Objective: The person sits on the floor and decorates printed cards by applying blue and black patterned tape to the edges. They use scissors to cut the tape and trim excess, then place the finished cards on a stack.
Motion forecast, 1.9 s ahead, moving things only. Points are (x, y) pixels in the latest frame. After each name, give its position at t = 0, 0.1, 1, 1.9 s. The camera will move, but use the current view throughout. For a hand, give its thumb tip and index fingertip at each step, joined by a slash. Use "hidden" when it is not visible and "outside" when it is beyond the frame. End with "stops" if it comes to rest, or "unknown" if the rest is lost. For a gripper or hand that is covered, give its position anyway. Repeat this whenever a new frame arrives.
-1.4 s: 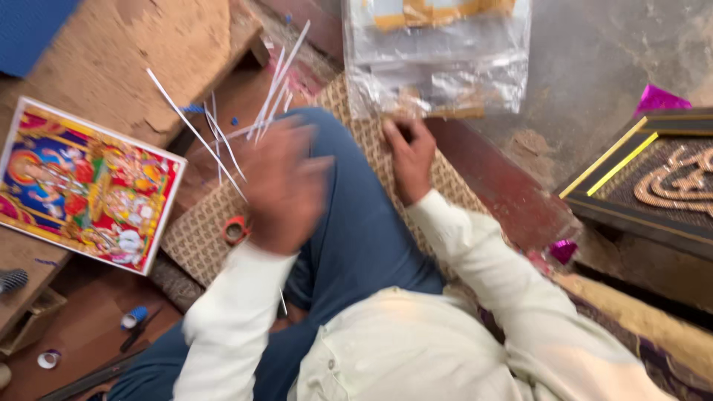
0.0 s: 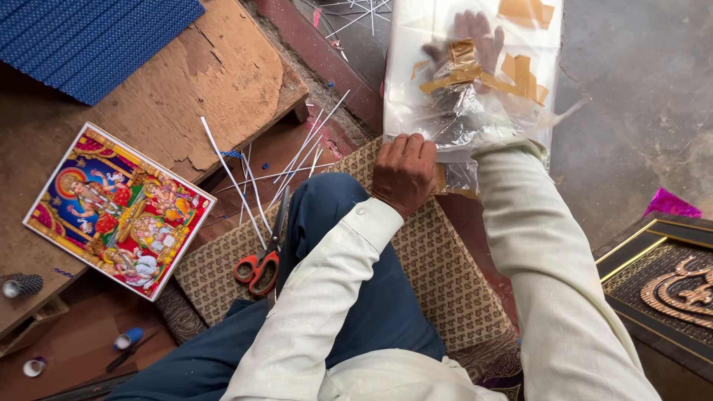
large clear plastic bag with brown tape: (474, 84) (472, 84) (469, 103) (470, 113)
small clear plastic sleeve: hidden hidden (465, 133) (446, 190)
left hand: (424, 155)/(423, 155) (423, 155)/(423, 155) (424, 144)/(418, 144) (415, 168)/(413, 135)
right hand: (448, 40)/(454, 27) (448, 41)/(455, 29) (439, 148)/(441, 143) (412, 210)/(422, 213)

